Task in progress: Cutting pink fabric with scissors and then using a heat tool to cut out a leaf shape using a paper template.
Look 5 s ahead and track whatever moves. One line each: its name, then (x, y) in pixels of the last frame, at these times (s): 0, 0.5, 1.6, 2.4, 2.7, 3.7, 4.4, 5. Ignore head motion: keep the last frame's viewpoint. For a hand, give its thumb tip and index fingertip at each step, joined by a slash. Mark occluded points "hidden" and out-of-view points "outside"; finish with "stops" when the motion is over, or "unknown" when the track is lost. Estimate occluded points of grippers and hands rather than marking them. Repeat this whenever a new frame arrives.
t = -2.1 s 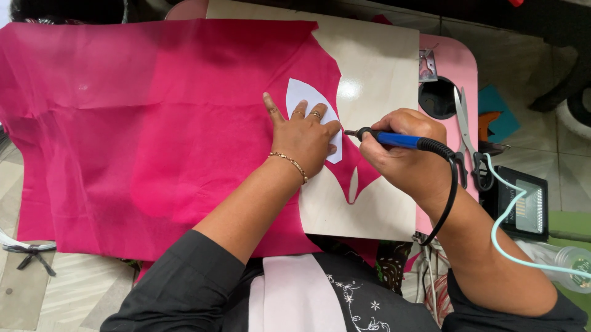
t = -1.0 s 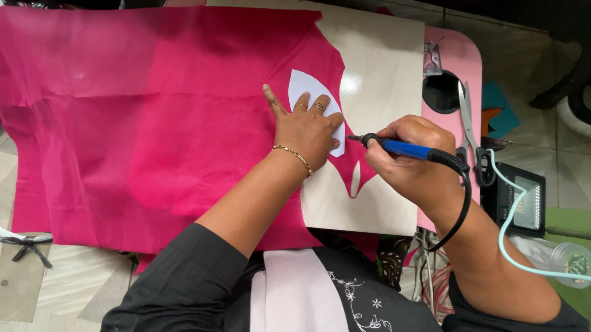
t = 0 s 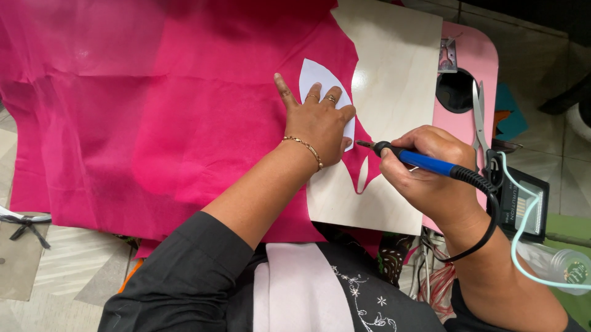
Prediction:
blue and black soldering iron: (419, 160) (421, 167) (442, 169) (430, 160) (430, 159) (437, 152) (442, 149) (463, 167)
right hand: (388, 146)/(397, 146) (388, 153)/(397, 152) (403, 154)/(413, 157) (390, 152)/(399, 152) (391, 151)/(399, 152) (397, 145)/(405, 146) (402, 144)/(408, 145) (415, 152)/(426, 154)

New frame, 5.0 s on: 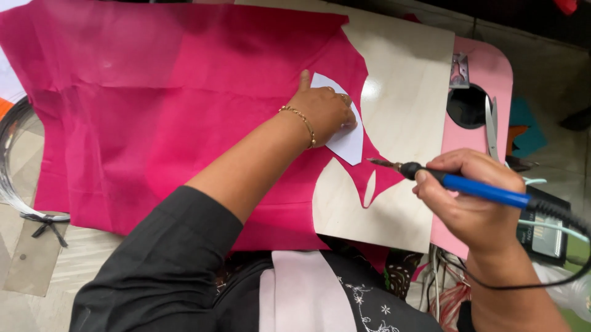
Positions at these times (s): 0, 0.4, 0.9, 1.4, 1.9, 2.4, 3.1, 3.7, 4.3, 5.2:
blue and black soldering iron: (468, 186) (411, 193) (368, 179) (350, 171) (346, 169) (350, 159) (364, 167) (356, 161) (370, 164) (375, 164)
left hand: (318, 123)/(340, 131) (322, 128)/(340, 124) (328, 128)/(343, 125) (337, 123)/(347, 122) (341, 121)/(346, 121) (342, 120)/(345, 120) (340, 119)/(340, 119) (332, 121)/(336, 124) (322, 119)/(334, 126) (320, 126)/(334, 129)
right hand: (420, 169)/(432, 172) (373, 170)/(387, 166) (337, 152)/(345, 151) (320, 144)/(330, 143) (318, 141)/(328, 141) (321, 136)/(331, 138) (336, 146)/(340, 147) (329, 139)/(335, 139) (337, 145)/(345, 147) (340, 145)/(350, 147)

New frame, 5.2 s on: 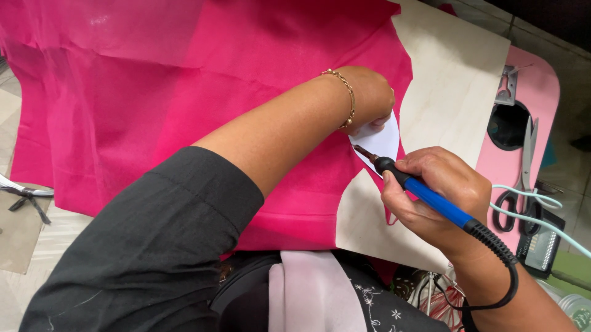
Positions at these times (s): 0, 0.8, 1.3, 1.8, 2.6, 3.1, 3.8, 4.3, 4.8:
blue and black soldering iron: (430, 197) (441, 203) (446, 200) (454, 204) (453, 209) (454, 208) (461, 211) (452, 206) (463, 209)
left hand: (348, 127)/(362, 131) (354, 121)/(356, 134) (355, 135)/(366, 132) (356, 138)/(366, 131) (356, 143)/(366, 132) (356, 143)/(369, 130) (355, 142)/(366, 131) (356, 142)/(367, 130) (358, 150)/(370, 130)
right hand: (389, 168)/(401, 172) (397, 175)/(410, 180) (400, 179)/(414, 181) (405, 181)/(418, 182) (403, 183)/(419, 184) (405, 184)/(419, 185) (408, 187)/(423, 185) (403, 182)/(417, 183) (411, 189)/(424, 187)

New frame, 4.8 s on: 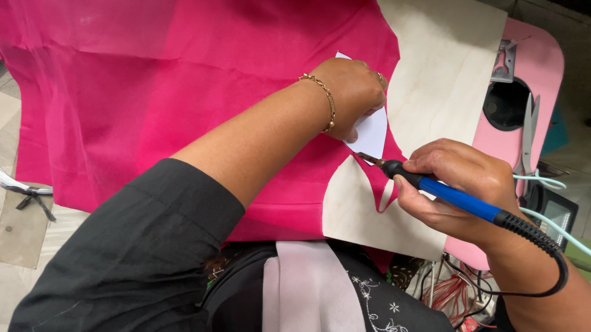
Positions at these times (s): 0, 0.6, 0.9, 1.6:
blue and black soldering iron: (449, 194) (454, 197) (459, 198) (465, 201)
right hand: (396, 175)/(409, 173) (402, 174)/(414, 175) (404, 178)/(418, 177) (408, 182)/(424, 181)

